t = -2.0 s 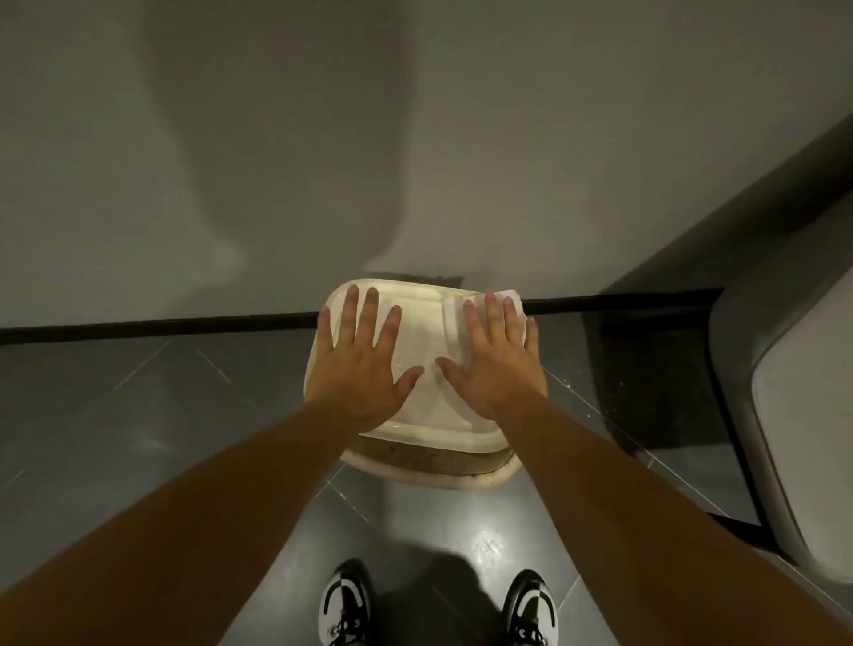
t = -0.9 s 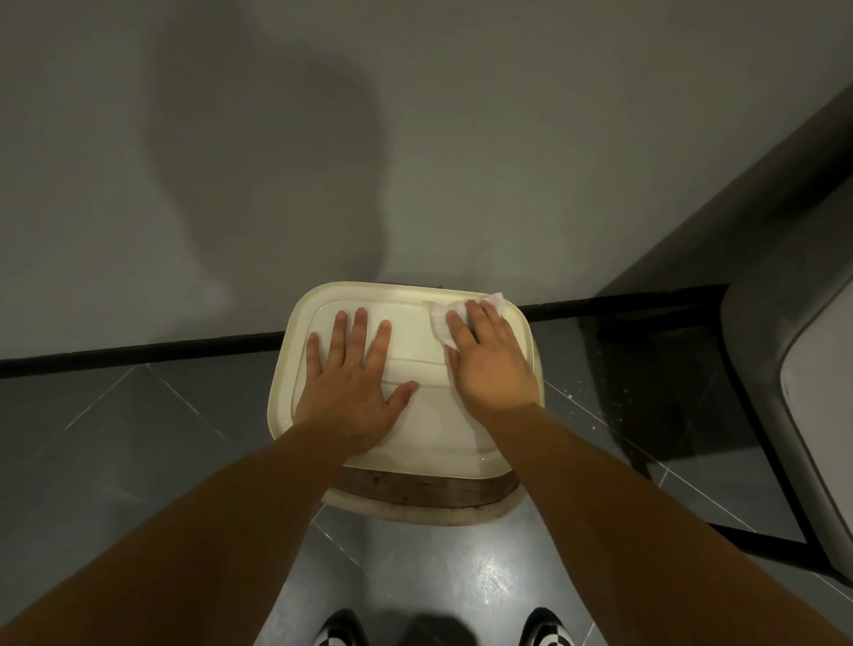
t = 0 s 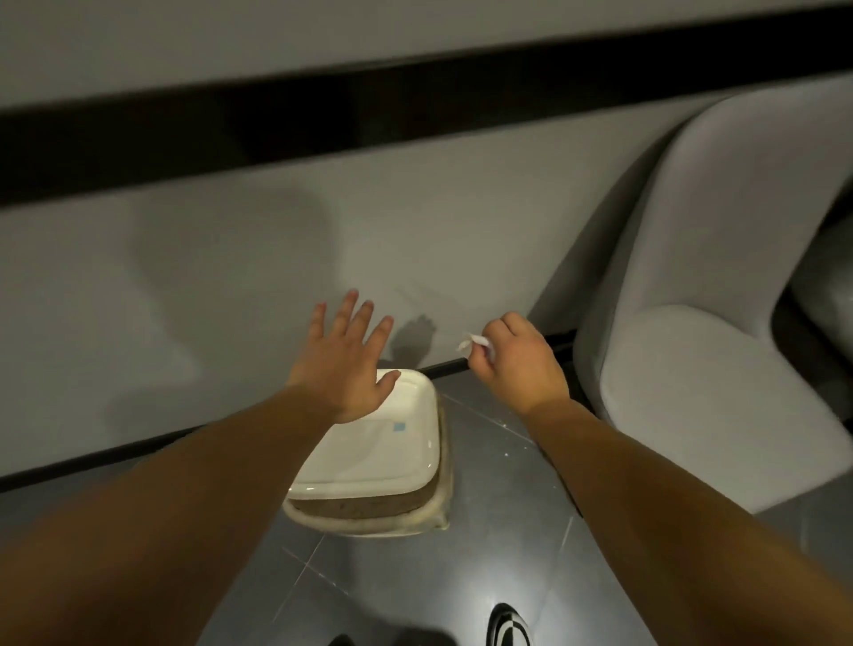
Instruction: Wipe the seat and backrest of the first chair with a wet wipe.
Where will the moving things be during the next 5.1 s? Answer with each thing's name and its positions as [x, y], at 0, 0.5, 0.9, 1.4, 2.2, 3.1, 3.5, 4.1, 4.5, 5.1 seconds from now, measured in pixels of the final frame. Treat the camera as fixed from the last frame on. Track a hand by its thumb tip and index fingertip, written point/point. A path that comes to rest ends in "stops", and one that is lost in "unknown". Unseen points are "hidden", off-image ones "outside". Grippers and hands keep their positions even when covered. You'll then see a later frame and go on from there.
white wet wipe: [477, 345] [807, 298] outside outside outside [654, 324] [657, 333] [662, 327] [698, 345] [650, 401]
left hand: [400, 366]/[389, 309] [683, 316]/[653, 246] [831, 275]/[789, 218] [807, 239]/[763, 198] outside/[838, 285] [630, 331]/[585, 319] [615, 320]/[583, 316] stops
right hand: [480, 347]/[491, 352] [800, 294]/[799, 300] outside outside outside [651, 331]/[655, 330] [625, 354]/[619, 320] [645, 350]/[630, 322] [682, 358]/[671, 335] [636, 430]/[621, 398]

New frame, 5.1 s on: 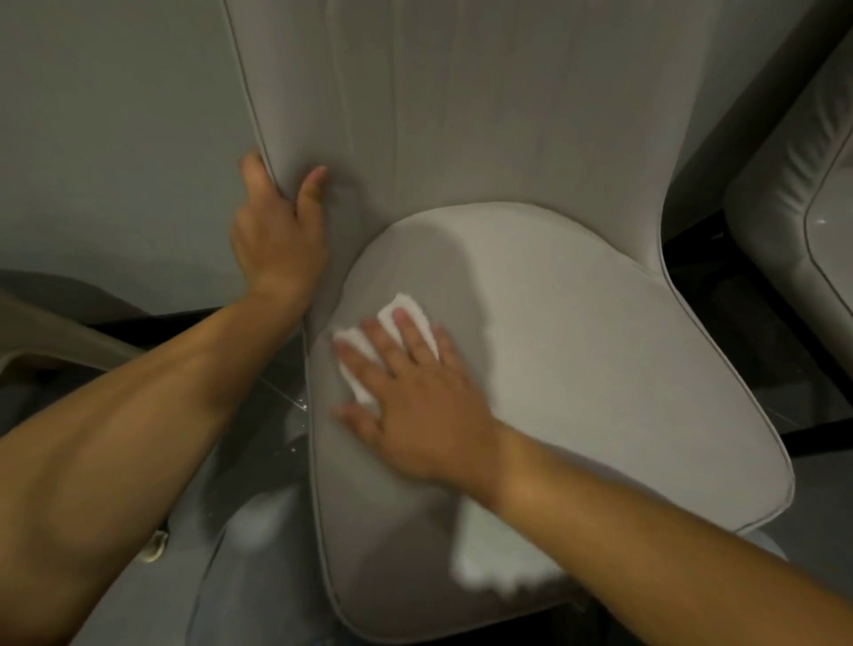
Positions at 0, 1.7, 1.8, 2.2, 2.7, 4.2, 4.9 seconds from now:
white wet wipe: [385, 349] hidden hidden hidden [391, 486] outside outside

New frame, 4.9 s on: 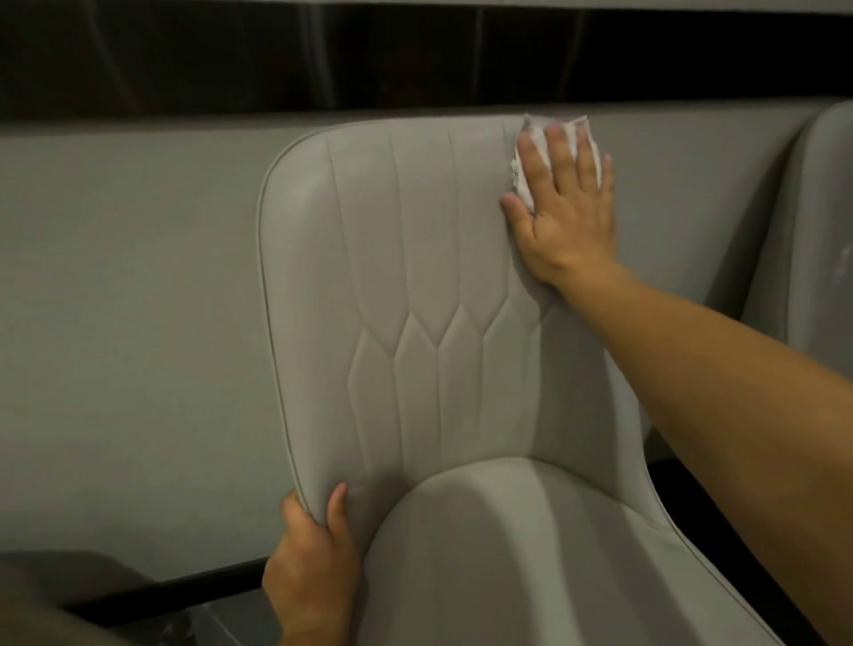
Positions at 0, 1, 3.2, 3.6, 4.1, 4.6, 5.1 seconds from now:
white wet wipe: [556, 160] [495, 158] [472, 408] [408, 466] [452, 468] [541, 482] [764, 441]
left hand: [345, 493]/[307, 506] [297, 204]/[276, 247] [286, 207]/[265, 236] unknown
right hand: [510, 197]/[532, 137] [443, 172]/[471, 132] [437, 412]/[470, 392] [381, 470]/[412, 438] [448, 480]/[449, 465] [544, 497]/[536, 470] [777, 454]/[738, 425]

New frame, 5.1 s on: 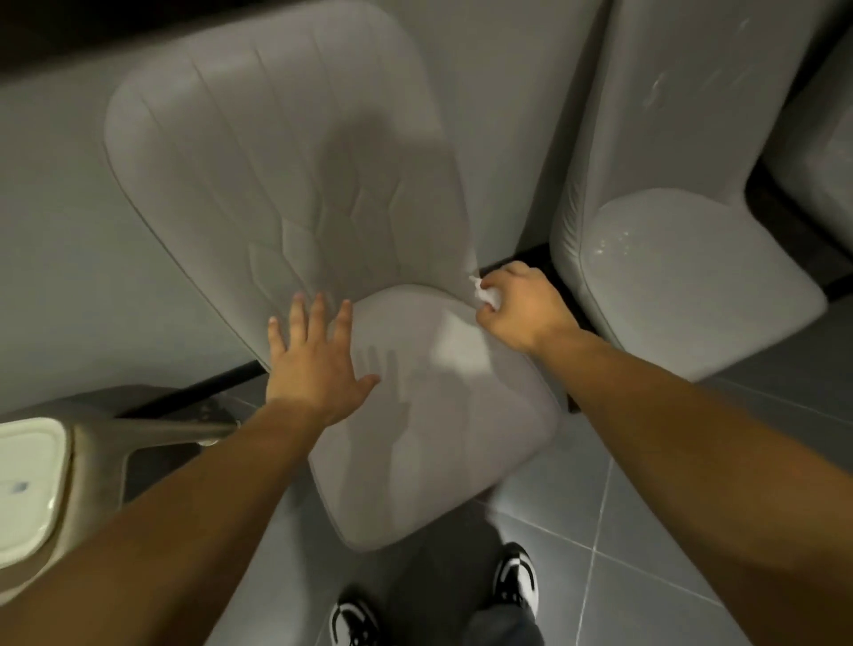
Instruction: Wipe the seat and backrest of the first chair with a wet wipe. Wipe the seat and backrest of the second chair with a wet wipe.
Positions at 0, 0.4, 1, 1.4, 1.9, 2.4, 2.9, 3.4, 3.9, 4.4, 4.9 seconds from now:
white wet wipe: [488, 294] [677, 277] outside outside outside outside [757, 169] [627, 217] [614, 218] [615, 221] [615, 233]
left hand: [382, 367]/[342, 293] [502, 367]/[416, 233] [736, 328]/[639, 195] [692, 220]/[617, 140] [844, 98]/[745, 48] outside [729, 217]/[659, 197] [619, 235]/[567, 228] [591, 207]/[561, 217] [588, 207]/[568, 224] [590, 207]/[561, 219]
right hand: [485, 304]/[484, 283] [685, 309]/[667, 267] outside outside outside outside [769, 177]/[742, 166] [629, 227]/[612, 216] [604, 235]/[595, 210] [593, 241]/[591, 211] [601, 258]/[588, 232]

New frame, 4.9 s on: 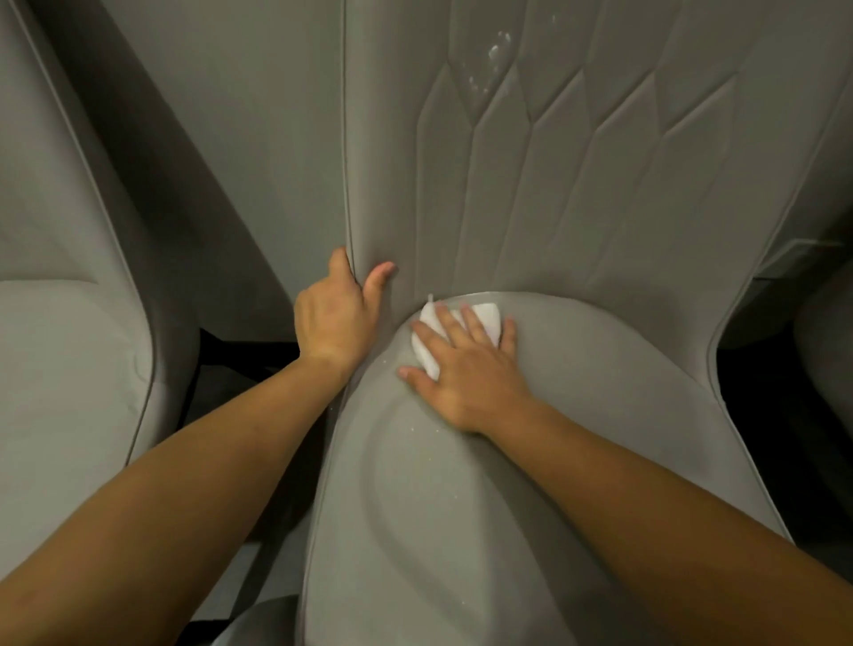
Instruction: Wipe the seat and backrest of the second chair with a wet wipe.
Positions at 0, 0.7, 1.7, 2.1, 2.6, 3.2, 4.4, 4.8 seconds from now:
white wet wipe: [453, 334] [385, 417] [426, 461] [536, 579] [522, 508] [517, 630] [561, 624] [790, 586]
left hand: [387, 260]/[349, 268] [384, 259]/[347, 274] [388, 324]/[345, 305] [396, 363]/[343, 349] [407, 402]/[342, 357] stops
right hand: [402, 365]/[416, 317] [340, 473]/[353, 388] [393, 510]/[381, 451] outside/[491, 568] [484, 556]/[476, 500] outside/[486, 603] outside/[535, 605] [753, 629]/[729, 554]

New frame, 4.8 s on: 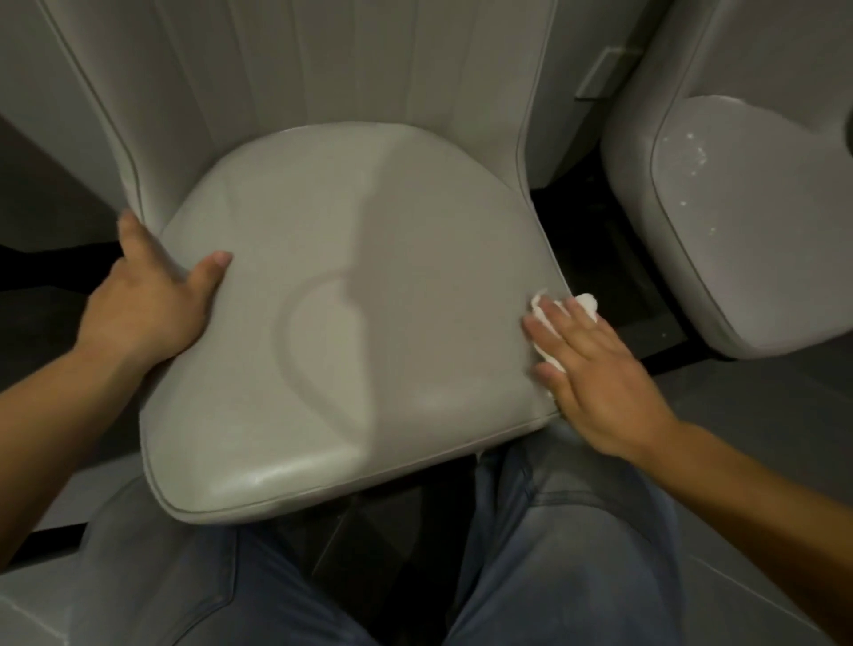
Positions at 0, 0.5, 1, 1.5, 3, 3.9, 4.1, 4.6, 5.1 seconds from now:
white wet wipe: [561, 325] [465, 199] [481, 206] [466, 189] [272, 145] [376, 136] [347, 70] outside outside
left hand: [225, 252]/[126, 211] [289, 284]/[244, 226] [315, 219]/[275, 163] [221, 97]/[184, 18] outside outside outside outside outside
right hand: [535, 360]/[528, 319] [421, 227]/[430, 181] [442, 235]/[450, 191] [437, 211]/[437, 187] [250, 169]/[263, 156] [355, 136]/[372, 129] [335, 35]/[341, 81] outside outside

